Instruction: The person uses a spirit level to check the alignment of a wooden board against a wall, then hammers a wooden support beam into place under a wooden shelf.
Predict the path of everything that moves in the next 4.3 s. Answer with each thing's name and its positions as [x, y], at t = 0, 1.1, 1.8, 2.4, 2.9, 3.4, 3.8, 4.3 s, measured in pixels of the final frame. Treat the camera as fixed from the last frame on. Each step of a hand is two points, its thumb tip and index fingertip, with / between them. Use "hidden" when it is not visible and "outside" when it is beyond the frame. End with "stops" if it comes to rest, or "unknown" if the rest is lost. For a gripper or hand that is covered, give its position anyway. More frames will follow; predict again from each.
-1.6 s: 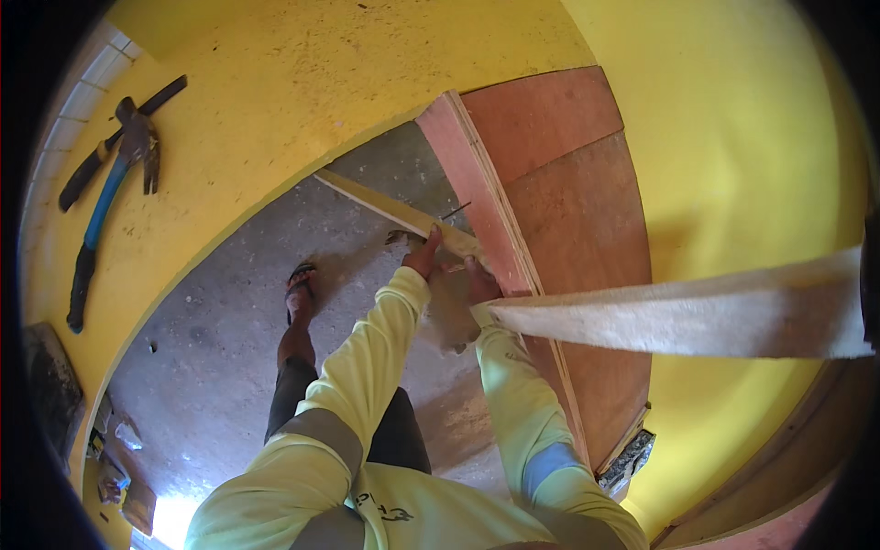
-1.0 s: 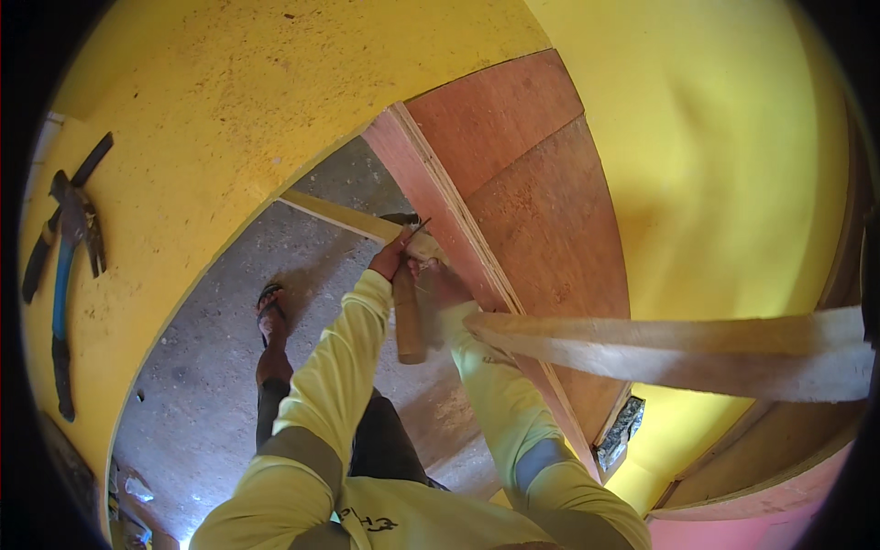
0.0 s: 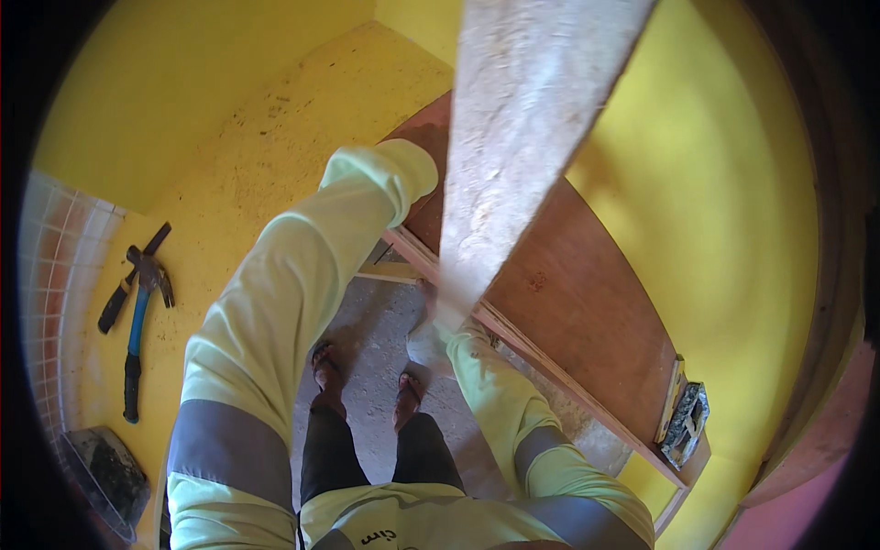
claw hammer with wooden handle: hidden [442, 108] [358, 356] [364, 360] [377, 356] [396, 353] [365, 257] [364, 238]
left hand: [464, 151]/[457, 132] [443, 123]/[445, 104] [397, 375]/[381, 361] [410, 367]/[390, 361] [412, 365]/[394, 362] [426, 373]/[406, 366] [394, 273]/[370, 275] [390, 247]/[359, 244]

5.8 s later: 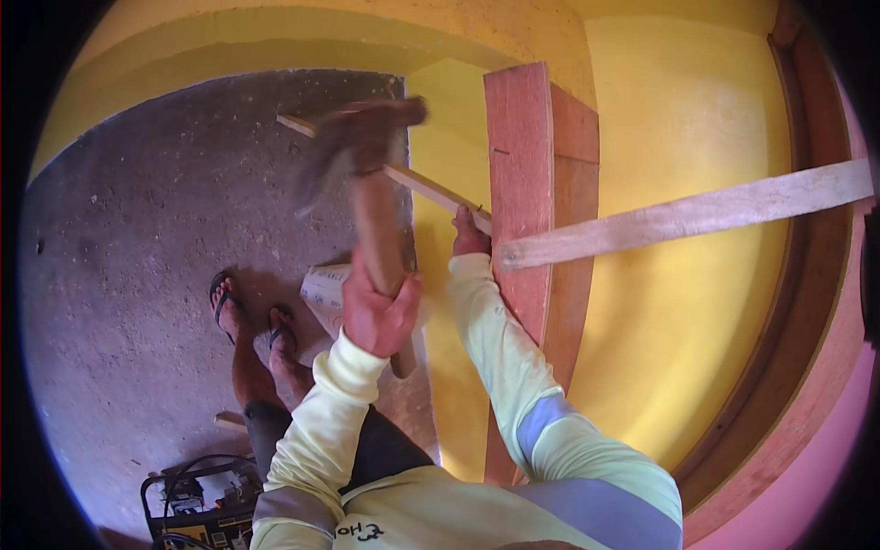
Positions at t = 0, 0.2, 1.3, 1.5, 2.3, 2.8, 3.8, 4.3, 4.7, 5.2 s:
claw hammer with wooden handle: [375, 213] [254, 318] [418, 167] [288, 305] [366, 254] [362, 259] [330, 266] [439, 194] [443, 196] [450, 199]
narrow wooden support beam: [404, 176] [399, 171] [387, 167] [404, 174] [401, 175] stops
left hand: [413, 280]/[398, 256] [396, 300]/[378, 277] [428, 233]/[418, 221] [410, 274]/[402, 264] [396, 306]/[384, 299] [421, 308]/[411, 302] [422, 276]/[422, 260] [426, 230]/[420, 224] [434, 235]/[431, 224] [443, 244]/[441, 226]

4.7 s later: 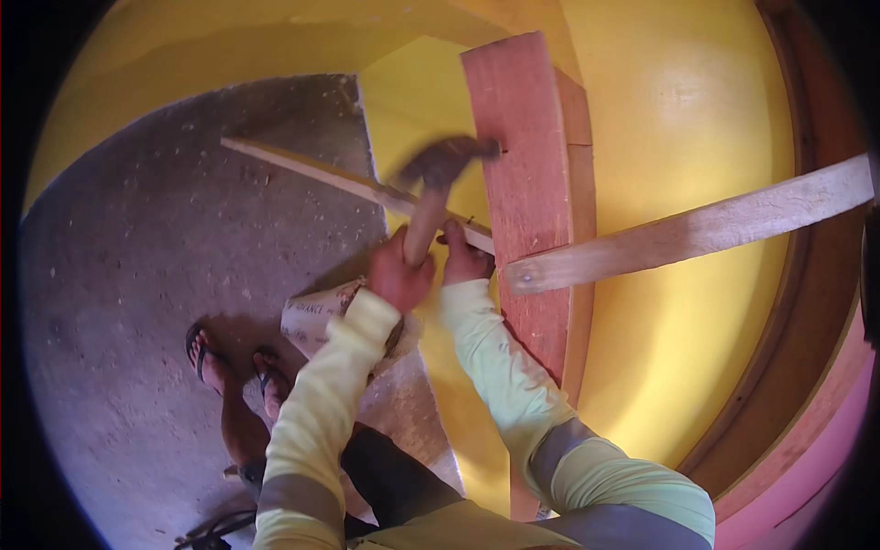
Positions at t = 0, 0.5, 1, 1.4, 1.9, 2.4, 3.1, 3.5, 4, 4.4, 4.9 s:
claw hammer with wooden handle: [428, 213] [438, 218] [332, 275] [345, 266] [285, 318] [426, 212] [218, 338] [184, 497] [158, 511] [61, 374] [152, 384]
narrow wooden support beam: [366, 188] [366, 188] [395, 197] [388, 195] [375, 191] [368, 187] [348, 236] [350, 258] [462, 415] [611, 496] [602, 501]
left hand: [424, 262]/[418, 249] [437, 273]/[431, 252] [419, 291]/[401, 271] [415, 276]/[407, 263] [416, 261]/[409, 244] [415, 242]/[417, 216] [253, 397]/[238, 381] [227, 535]/[211, 533] outside/[167, 545] unknown
right hand: [457, 224]/[448, 228] [457, 230]/[453, 232] [456, 231]/[456, 229] [459, 227]/[457, 226] [458, 221]/[453, 222] [459, 221]/[457, 220] [403, 295]/[410, 284] [351, 304]/[398, 253] [430, 438]/[469, 401] [591, 513]/[626, 484] [579, 459]/[596, 429]

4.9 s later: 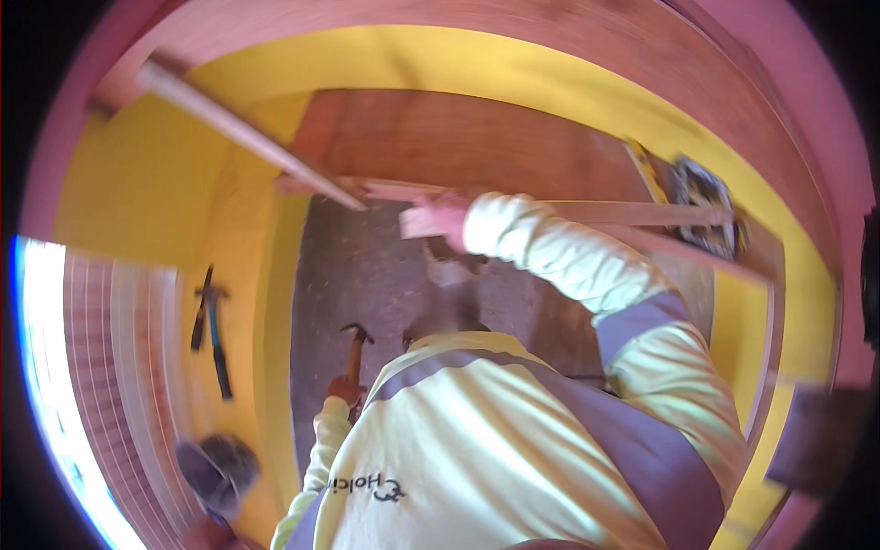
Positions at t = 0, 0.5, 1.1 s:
claw hammer with wooden handle: [353, 363] [332, 340] [316, 245]
narrow wooden support beam: [577, 213] [560, 152] hidden
left hand: [362, 390]/[350, 388] [347, 343]/[352, 350] [318, 226]/[327, 228]
right hand: [449, 233]/[405, 230] [467, 165]/[448, 143] [302, 197]/[296, 167]

